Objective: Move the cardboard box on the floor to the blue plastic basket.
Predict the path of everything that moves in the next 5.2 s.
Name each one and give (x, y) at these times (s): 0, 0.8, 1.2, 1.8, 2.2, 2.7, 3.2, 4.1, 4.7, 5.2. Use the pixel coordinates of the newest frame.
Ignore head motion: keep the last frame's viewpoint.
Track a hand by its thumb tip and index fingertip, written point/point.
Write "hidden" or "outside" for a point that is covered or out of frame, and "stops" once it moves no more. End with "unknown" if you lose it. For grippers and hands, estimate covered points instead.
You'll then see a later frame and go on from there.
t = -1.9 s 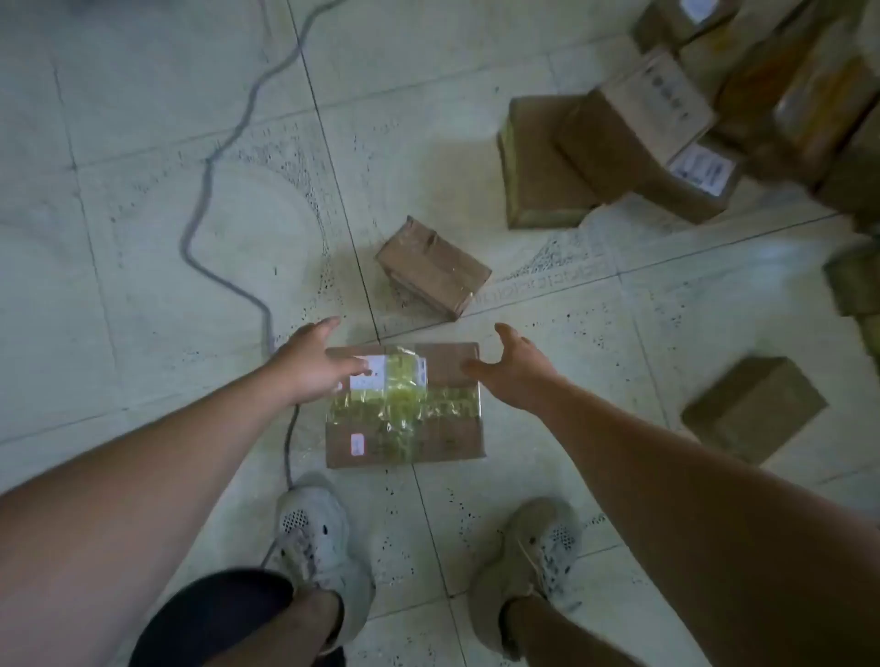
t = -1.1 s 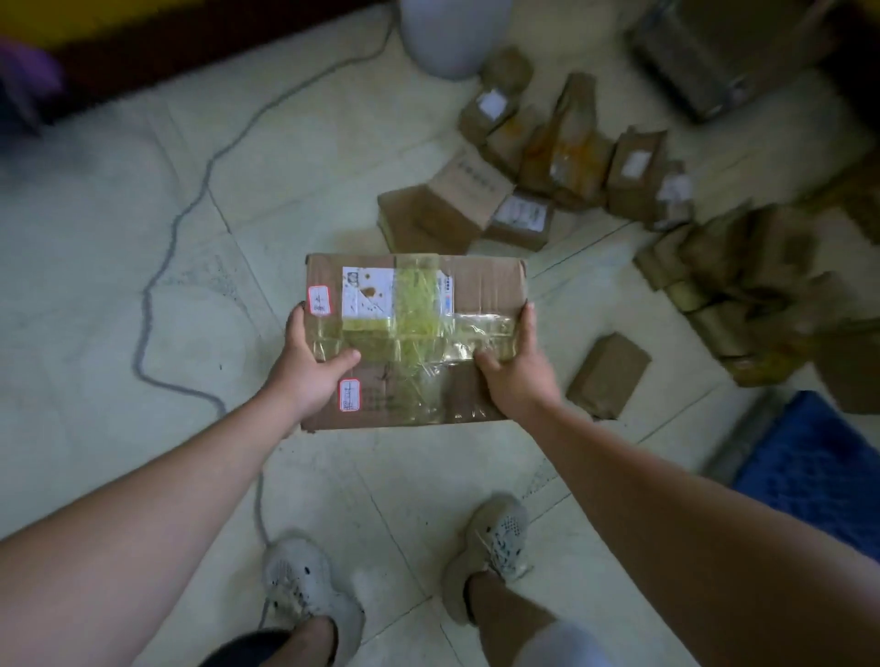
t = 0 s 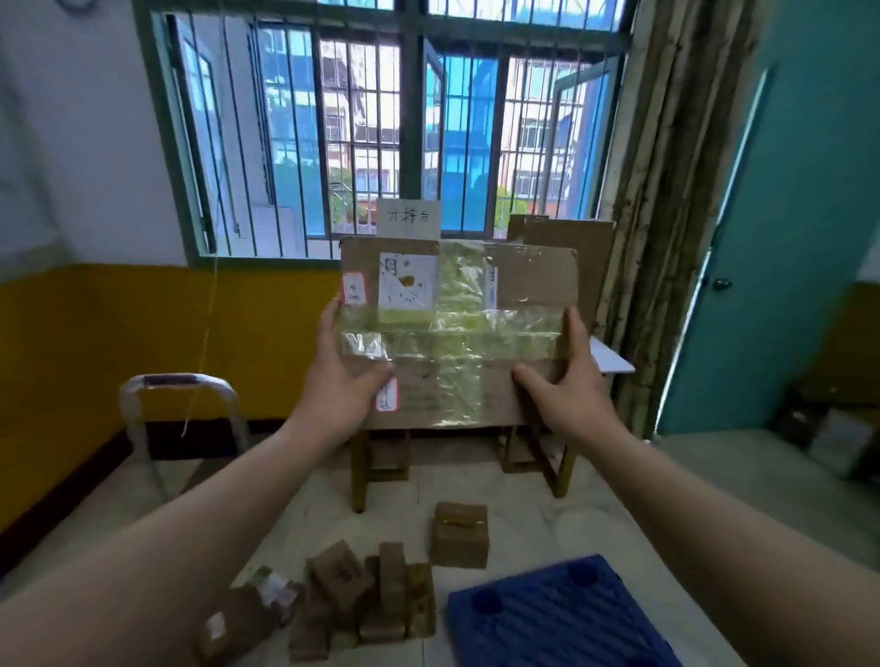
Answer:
cardboard box with yellow-green tape cross: (458, 334) (555, 468) (517, 520) (512, 617) (504, 598) stops
small cardboard box with bottle print: (341, 575) (341, 575) (341, 575) (341, 575) (341, 575) (341, 575) (341, 575) (341, 575) (336, 549) (335, 440)
left hand: (392, 363)/(340, 290) (526, 480)/(493, 438) (497, 531)/(469, 502) (498, 636)/(486, 613) (496, 604)/(480, 590) (448, 527)/(421, 517) (366, 485)/(330, 472) (318, 554)/(298, 557) (334, 552)/(314, 551) (317, 445)/(309, 431)
right hand: (517, 359)/(574, 300) (593, 476)/(610, 443) (548, 522)/(556, 495) (540, 623)/(544, 593) (530, 605)/(535, 576) (490, 499)/(496, 487) (436, 453)/(432, 434) (353, 542)/(368, 531) (346, 547)/(355, 540) (339, 432)/(358, 422)

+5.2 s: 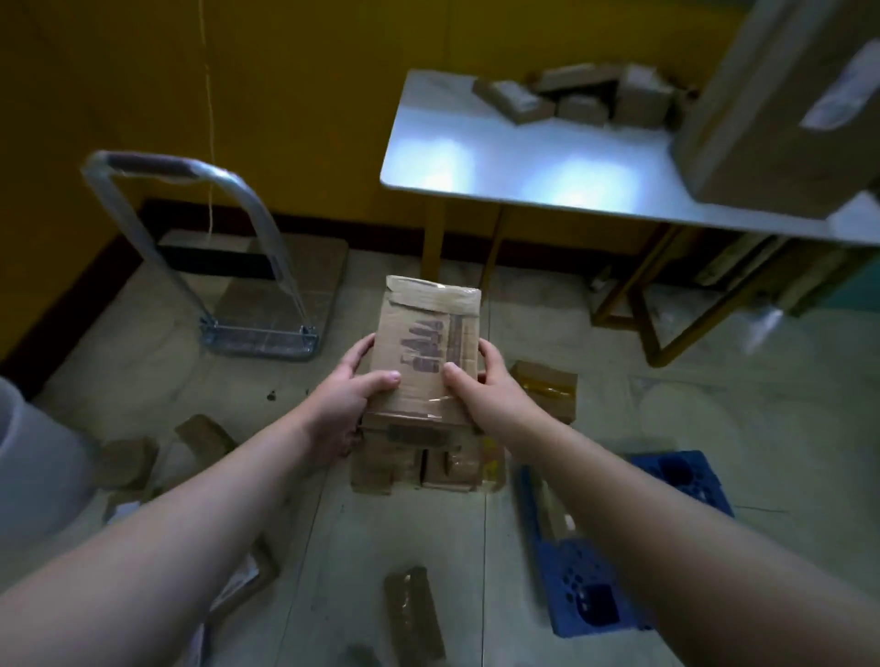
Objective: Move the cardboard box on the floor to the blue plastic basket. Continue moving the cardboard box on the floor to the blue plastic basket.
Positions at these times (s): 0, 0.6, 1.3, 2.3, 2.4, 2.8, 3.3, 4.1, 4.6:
small cardboard box with bottle print: (425, 355) outside outside (649, 490) stops
left hand: (397, 375)/(378, 334) outside (873, 458)/(826, 416) (606, 535)/(596, 491) (603, 532)/(594, 487) (618, 510)/(590, 474) (650, 499)/(598, 448) outside outside
right hand: (440, 363)/(470, 329) outside outside (665, 494)/(659, 479) (661, 490)/(659, 473) (674, 479)/(673, 466) (745, 444)/(726, 412) outside outside

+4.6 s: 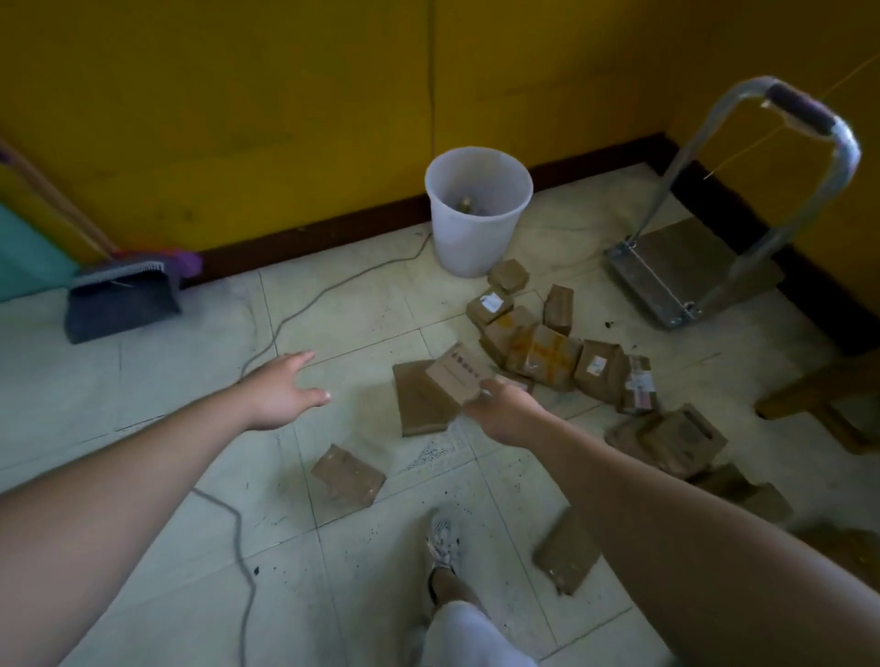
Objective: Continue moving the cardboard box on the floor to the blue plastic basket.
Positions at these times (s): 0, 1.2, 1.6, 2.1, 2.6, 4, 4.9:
small plain cardboard box with clear tape: (348, 476) (354, 469) (424, 376) (838, 259) hidden outside outside
left hand: (330, 391)/(312, 347) (344, 436)/(336, 446) (400, 357)/(396, 352) (744, 235)/(750, 188) outside outside outside
right hand: (464, 398)/(475, 384) (384, 457)/(390, 467) (465, 375)/(478, 375) outside unknown

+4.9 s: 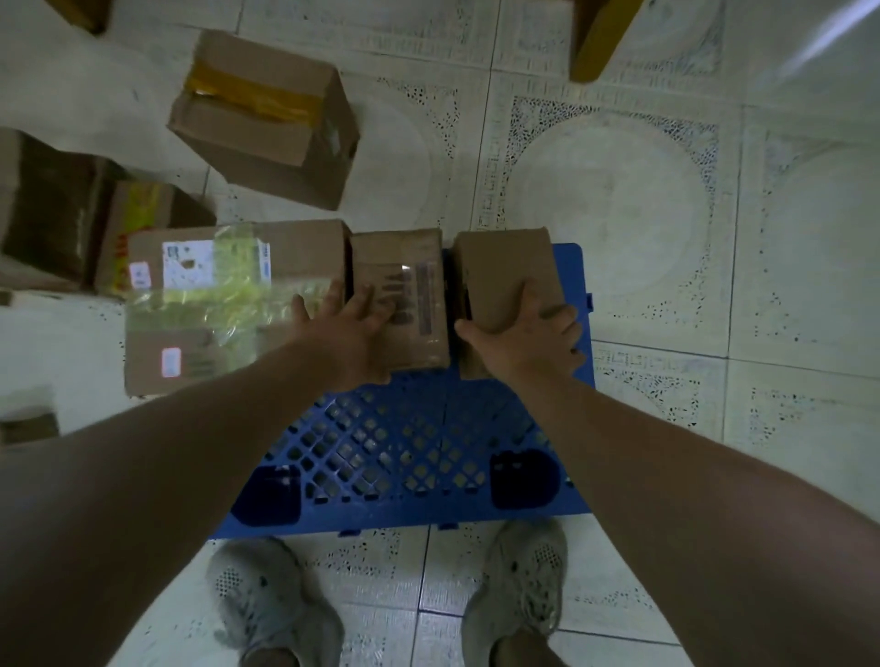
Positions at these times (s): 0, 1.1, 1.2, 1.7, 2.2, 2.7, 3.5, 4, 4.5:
small plain cardboard box with clear tape: (510, 300) (498, 285) stops
left hand: (391, 374)/(391, 292) (107, 336)/(35, 201) outside unknown
right hand: (454, 322)/(532, 280) (379, 284)/(432, 298) (157, 276)/(345, 247) unknown

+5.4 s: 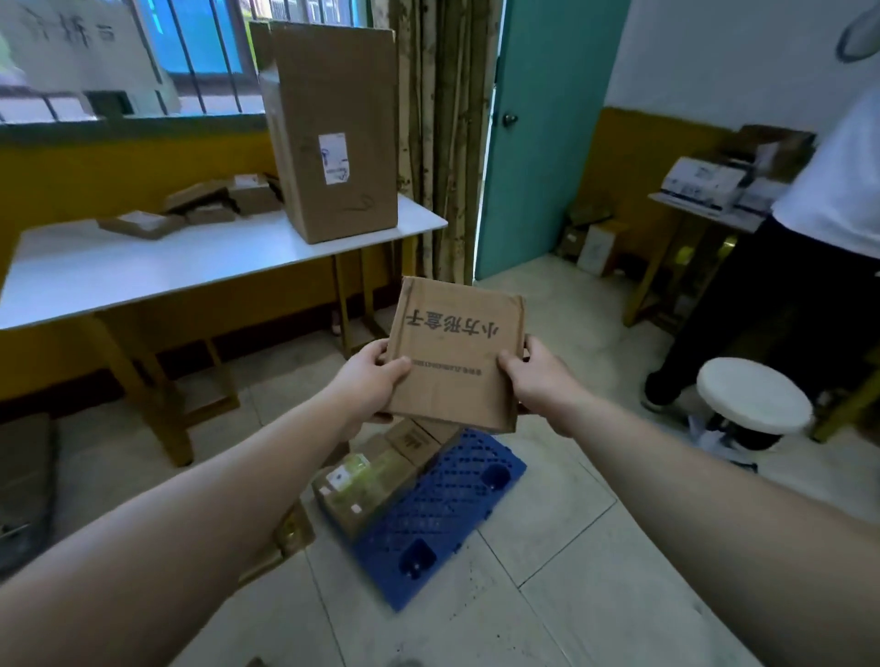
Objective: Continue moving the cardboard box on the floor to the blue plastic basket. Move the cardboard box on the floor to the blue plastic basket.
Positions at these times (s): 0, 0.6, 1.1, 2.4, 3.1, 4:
square cardboard box with Chinese characters: (455, 353) (476, 283) (492, 352) (486, 441) stops
left hand: (405, 354)/(395, 337) (449, 289)/(433, 274) (482, 368)/(462, 363) (471, 438)/(445, 436) (205, 533)/(127, 535) outside
right hand: (498, 346)/(500, 342) (493, 280)/(508, 249) (507, 346)/(500, 321) (501, 415)/(495, 411) (319, 427)/(306, 405) outside

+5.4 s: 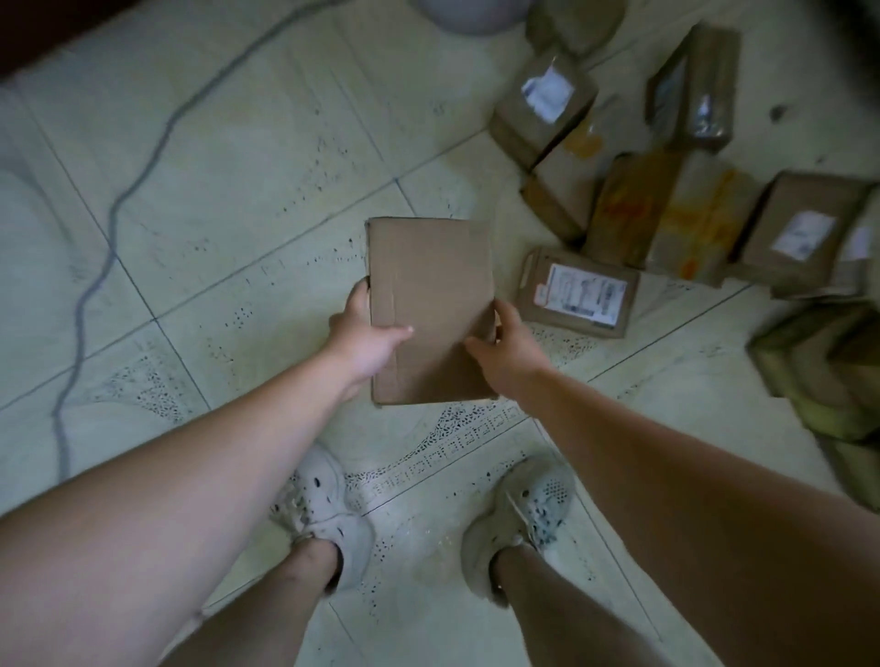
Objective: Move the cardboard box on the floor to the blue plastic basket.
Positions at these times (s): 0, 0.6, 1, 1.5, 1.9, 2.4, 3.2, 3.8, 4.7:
flat plain rectangular cardboard box: (432, 311) hidden hidden hidden hidden hidden outside outside hidden

